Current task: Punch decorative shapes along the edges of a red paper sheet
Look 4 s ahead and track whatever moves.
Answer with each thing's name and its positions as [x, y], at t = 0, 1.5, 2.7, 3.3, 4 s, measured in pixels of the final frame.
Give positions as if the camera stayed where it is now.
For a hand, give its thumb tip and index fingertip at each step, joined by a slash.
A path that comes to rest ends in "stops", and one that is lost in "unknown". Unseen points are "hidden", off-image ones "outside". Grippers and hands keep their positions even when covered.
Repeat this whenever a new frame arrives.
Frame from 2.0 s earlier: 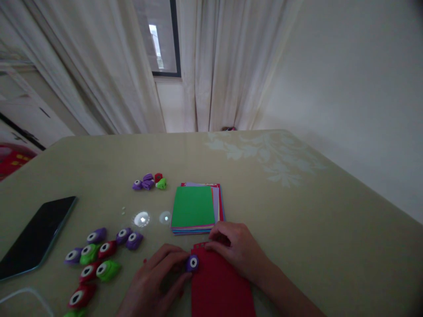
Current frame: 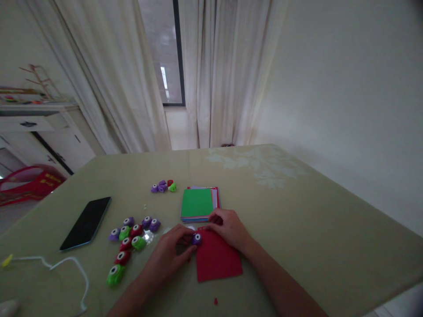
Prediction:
red paper sheet: [219, 257] [201, 277] stops
left hand: [194, 245]/[197, 238] [199, 250]/[201, 231] [196, 251]/[198, 240] [196, 251]/[197, 240] [198, 241]/[206, 233]
right hand: [205, 227]/[208, 223] [215, 229]/[206, 221] [207, 229]/[200, 230] [207, 227]/[201, 229] [204, 235]/[207, 233]

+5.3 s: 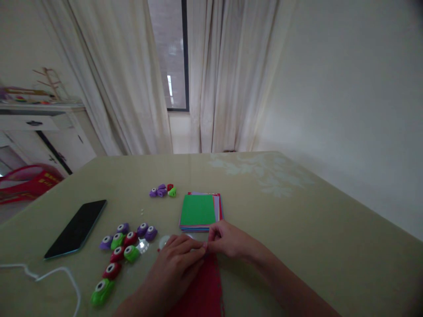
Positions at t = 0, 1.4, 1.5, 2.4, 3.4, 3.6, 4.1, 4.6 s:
red paper sheet: [202, 291] [209, 275] [209, 274] [204, 283] [193, 283] [198, 278] [204, 272] [214, 283]
purple craft punch: hidden hidden hidden [204, 251] [168, 238] stops
green craft punch: [172, 193] [172, 193] [172, 193] [172, 193] [172, 193] [175, 199] [183, 217] [193, 241]
left hand: [200, 255]/[211, 252] [200, 258]/[213, 244] [199, 257]/[211, 245] [205, 258]/[211, 242] [169, 228]/[173, 222] [171, 200]/[177, 193] [178, 197]/[179, 191] [195, 245]/[199, 237]
right hand: [202, 249]/[210, 246] [201, 249]/[212, 245] [201, 249]/[212, 246] [212, 257]/[215, 248] [215, 250]/[218, 251] [216, 249]/[218, 245] [221, 241]/[218, 241] [227, 246]/[222, 244]

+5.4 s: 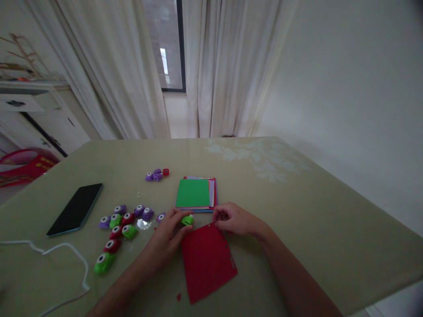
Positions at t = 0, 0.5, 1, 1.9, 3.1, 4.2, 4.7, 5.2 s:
red paper sheet: [208, 261] [212, 262] [208, 260] [208, 261] [209, 257] [207, 254] [197, 259] [196, 259]
green craft punch: [188, 220] [189, 227] [194, 224] [195, 224] [195, 222] [196, 225] stops
left hand: [189, 225]/[194, 215] [190, 231]/[194, 223] [191, 227]/[199, 221] [191, 228]/[197, 219] [190, 227]/[196, 219] [191, 228]/[199, 223] stops
right hand: [219, 227]/[214, 226] [218, 227]/[215, 225] [210, 223]/[214, 228] [210, 222]/[215, 230] [210, 219]/[215, 227] [209, 217]/[211, 224] [202, 222]/[207, 226] [202, 222]/[207, 225]

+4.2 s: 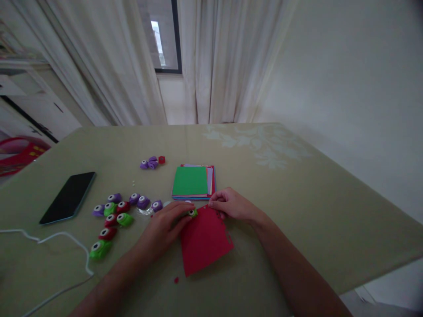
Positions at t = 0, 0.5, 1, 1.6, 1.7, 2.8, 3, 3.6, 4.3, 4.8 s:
red paper sheet: [205, 240] [195, 244] stops
left hand: [188, 216]/[197, 211] [189, 213]/[198, 209] [190, 214]/[198, 210] [191, 214]/[198, 210] [191, 214]/[198, 210] [190, 218]/[198, 208] [191, 217]/[198, 207] [187, 218]/[194, 212] [185, 218]/[196, 212] [182, 222]/[189, 222]
right hand: [207, 205]/[209, 211] [199, 209]/[205, 213] [200, 210]/[205, 212] [202, 209]/[205, 212] [201, 209]/[205, 212] [202, 210]/[204, 213] [203, 210]/[204, 212] [203, 207]/[207, 210] [202, 208]/[196, 209] [202, 211]/[192, 212]

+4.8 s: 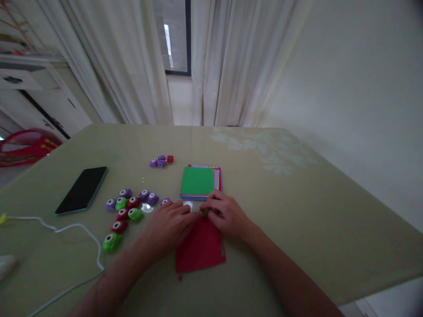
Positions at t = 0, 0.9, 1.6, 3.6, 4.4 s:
red paper sheet: [200, 245] [201, 246] [204, 245] [204, 261] [209, 258]
green craft punch: [204, 213] [202, 210] [201, 212] [159, 206] [159, 206]
left hand: [189, 221]/[196, 221] [187, 221]/[201, 216] [190, 221]/[203, 215] unknown
right hand: [209, 211]/[200, 212] [210, 213]/[203, 215] [214, 205]/[206, 203] [215, 219]/[219, 219] [215, 219]/[220, 220]

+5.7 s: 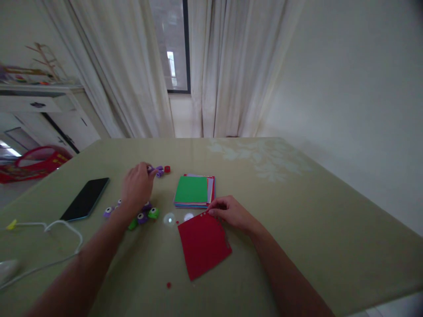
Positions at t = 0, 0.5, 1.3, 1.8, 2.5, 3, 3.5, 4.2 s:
purple craft punch: [150, 170] [185, 215] [186, 219] [184, 215] [185, 216] [186, 218] [186, 220] [190, 219]
left hand: [158, 174]/[156, 171] [186, 217]/[193, 210] [185, 221]/[194, 214] [184, 218]/[192, 213] [185, 218]/[193, 212] [185, 221]/[193, 214] [185, 222]/[194, 216] [188, 223]/[197, 218]
right hand: [209, 214]/[208, 215] [205, 215]/[209, 217] [205, 213]/[209, 216] [205, 213]/[210, 217] [205, 212]/[210, 216] [204, 213]/[207, 217] [204, 213]/[208, 218] [200, 215]/[205, 218]

